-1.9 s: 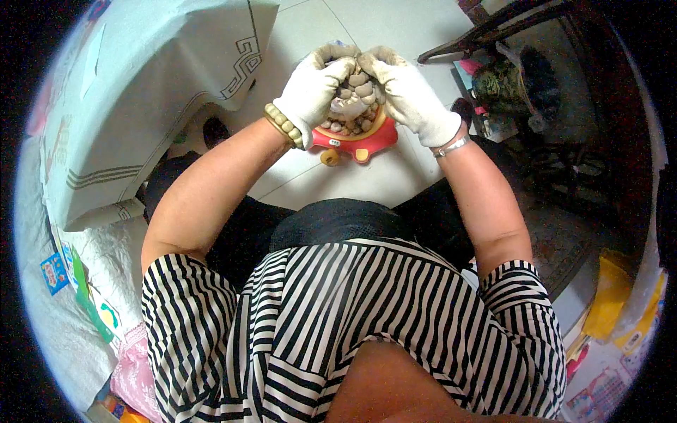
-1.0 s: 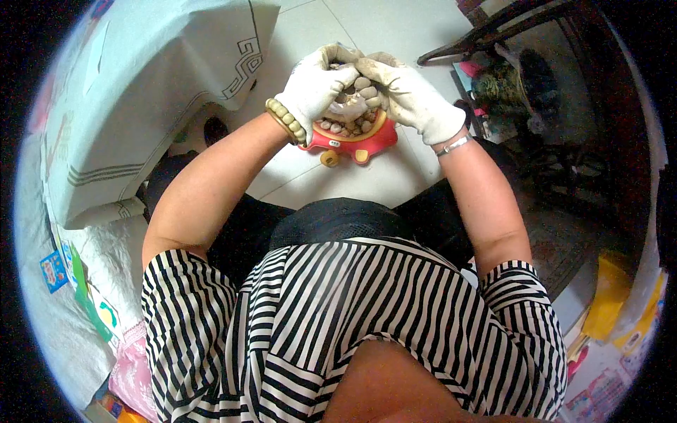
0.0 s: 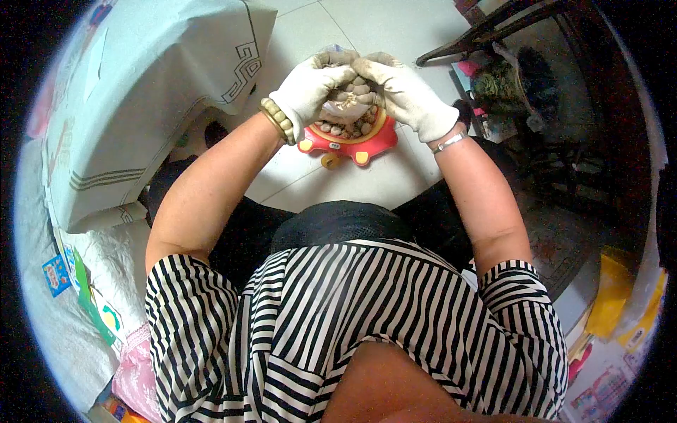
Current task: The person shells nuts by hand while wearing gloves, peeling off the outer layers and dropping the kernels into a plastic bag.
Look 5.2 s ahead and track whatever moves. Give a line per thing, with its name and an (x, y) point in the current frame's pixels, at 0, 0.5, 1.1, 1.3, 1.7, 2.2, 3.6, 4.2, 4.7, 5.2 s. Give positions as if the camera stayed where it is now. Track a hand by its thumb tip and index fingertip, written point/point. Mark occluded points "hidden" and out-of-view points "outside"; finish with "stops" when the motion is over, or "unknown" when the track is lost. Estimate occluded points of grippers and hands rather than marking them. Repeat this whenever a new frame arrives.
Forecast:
small brown nut: (352, 66) (349, 58) (327, 59) (327, 65) (324, 64) (342, 56) (339, 66) (341, 66) (338, 64) (340, 60)
left hand: (349, 63)/(356, 62) (343, 55)/(350, 50) (325, 52)/(329, 49) (323, 56)/(328, 55) (322, 56)/(339, 57) (335, 55)/(347, 46) (334, 57)/(343, 57) (332, 55)/(347, 53) (335, 56)/(346, 56) (338, 56)/(345, 55)
right hand: (366, 56)/(348, 66) (373, 49)/(352, 60) (368, 53)/(340, 59) (368, 57)/(342, 63) (363, 46)/(339, 63) (364, 48)/(351, 56) (346, 68)/(337, 75) (360, 52)/(338, 56) (359, 53)/(341, 58) (338, 61)/(334, 70)

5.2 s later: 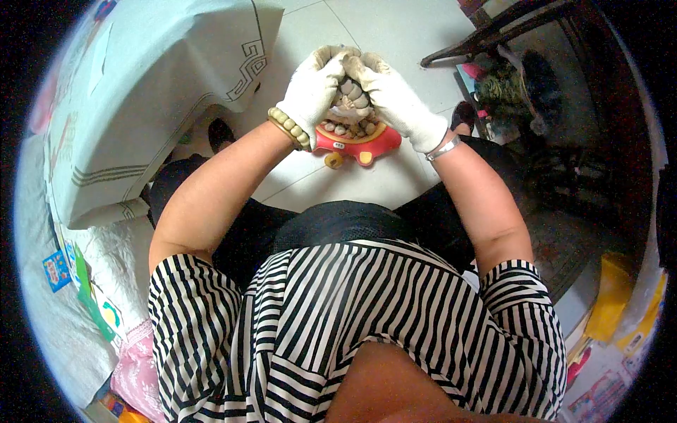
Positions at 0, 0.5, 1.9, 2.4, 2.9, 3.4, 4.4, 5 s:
small brown nut: (348, 60) (350, 65) (345, 62) (355, 64) (368, 69) (351, 70) (345, 72) hidden
left hand: (346, 56)/(353, 56) (347, 63)/(350, 60) (338, 51)/(359, 52) (349, 56)/(364, 57) (366, 72)/(370, 55) (348, 67)/(358, 65) (338, 70)/(339, 71) (343, 65)/(343, 66)
right hand: (347, 61)/(342, 70) (357, 73)/(345, 69) (364, 66)/(351, 65) (361, 62)/(351, 65) (366, 60)/(354, 68) (376, 55)/(359, 61) (351, 77)/(351, 73) (361, 61)/(354, 60)

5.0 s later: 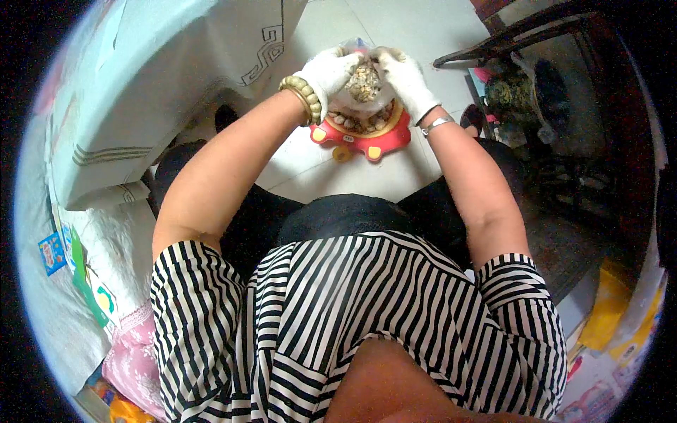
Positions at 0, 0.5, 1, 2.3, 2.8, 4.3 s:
small brown nut: hidden hidden hidden (383, 47) (395, 55) (392, 68)
left hand: (364, 58)/(362, 59) (377, 46)/(374, 35) (385, 51)/(384, 42) (388, 57)/(392, 32) (392, 61)/(407, 42) (397, 84)/(405, 55)
right hand: (380, 55)/(372, 54) (401, 97)/(402, 95) (378, 126)/(379, 111) (397, 41)/(375, 42) (407, 55)/(385, 49) (405, 62)/(388, 54)

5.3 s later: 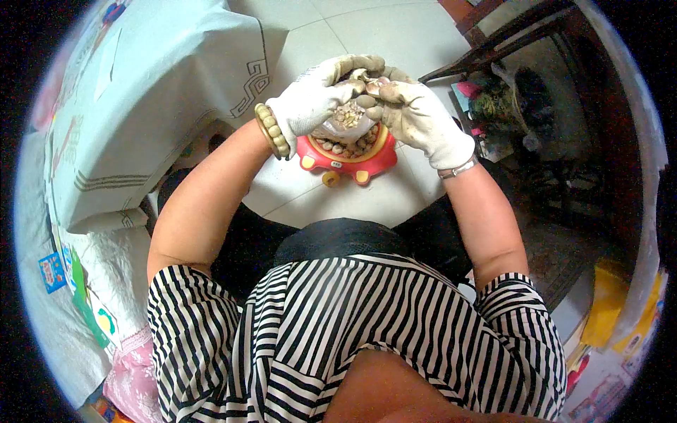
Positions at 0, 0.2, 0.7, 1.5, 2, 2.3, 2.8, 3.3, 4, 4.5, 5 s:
small brown nut: (370, 86) (364, 77) (382, 67) (369, 76) (366, 84) (365, 86) (365, 85) (357, 89) (360, 92) stops
left hand: (365, 86)/(375, 66) (357, 70)/(371, 58) (341, 65)/(351, 63) (369, 86)/(365, 80) (374, 98)/(369, 81) (370, 100)/(367, 86) (367, 86)/(371, 80) (361, 102)/(363, 87) (371, 106)/(368, 100) (369, 114)/(373, 104) (366, 109)/(368, 100)
right hand: (384, 83)/(366, 72) (387, 80)/(368, 69) (392, 62)/(374, 53) (381, 76)/(373, 66) (379, 81)/(369, 80) (376, 84)/(369, 79) (396, 69)/(372, 69) (366, 84)/(366, 81) (368, 88)/(361, 85) (381, 81)/(364, 83) (385, 75)/(364, 82)

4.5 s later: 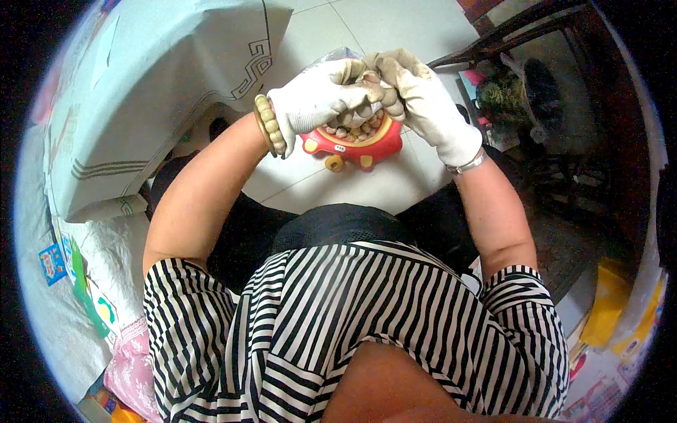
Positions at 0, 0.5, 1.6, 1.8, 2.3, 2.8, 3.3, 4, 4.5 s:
left hand: (375, 96)/(379, 86) (371, 90)/(374, 81) (373, 97)/(368, 98) (373, 94)/(365, 93) (381, 81)/(383, 98) (380, 78)/(377, 97) (368, 105)/(365, 102) (360, 87)/(351, 65) (355, 90)/(360, 67)
right hand: (388, 61)/(370, 63) (393, 55)/(370, 62) (370, 75)/(360, 70) (369, 74)/(360, 71) (383, 62)/(373, 68) (385, 61)/(368, 59) (364, 76)/(353, 79) (381, 60)/(366, 68) (378, 61)/(366, 68)

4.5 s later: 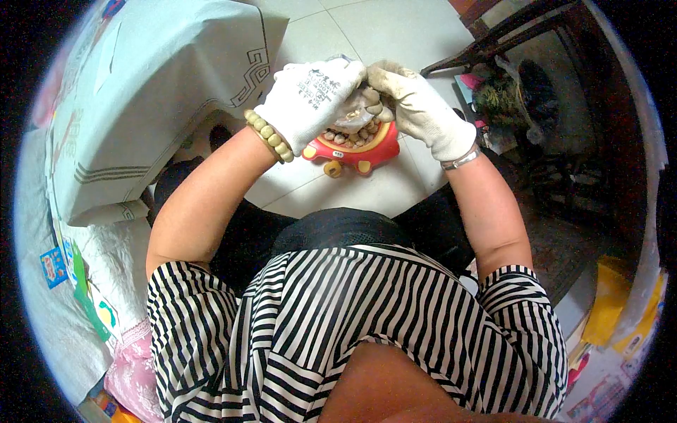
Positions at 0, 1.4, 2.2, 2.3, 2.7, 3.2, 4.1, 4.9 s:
small brown nut: (365, 78) (358, 70) (367, 76) (359, 70) (329, 66) (336, 66) (339, 64) (348, 61)
left hand: (351, 97)/(356, 75) (356, 56)/(355, 67) (365, 73)/(366, 72) (361, 64)/(363, 66) (327, 56)/(333, 51) (335, 57)/(343, 54) (335, 58)/(339, 56) (347, 50)/(346, 59)
right hand: (373, 69)/(362, 76) (383, 66)/(368, 78) (380, 62)/(361, 66) (378, 64)/(358, 67) (379, 62)/(354, 67) (383, 54)/(353, 67) (346, 59)/(340, 58) (355, 61)/(351, 65)

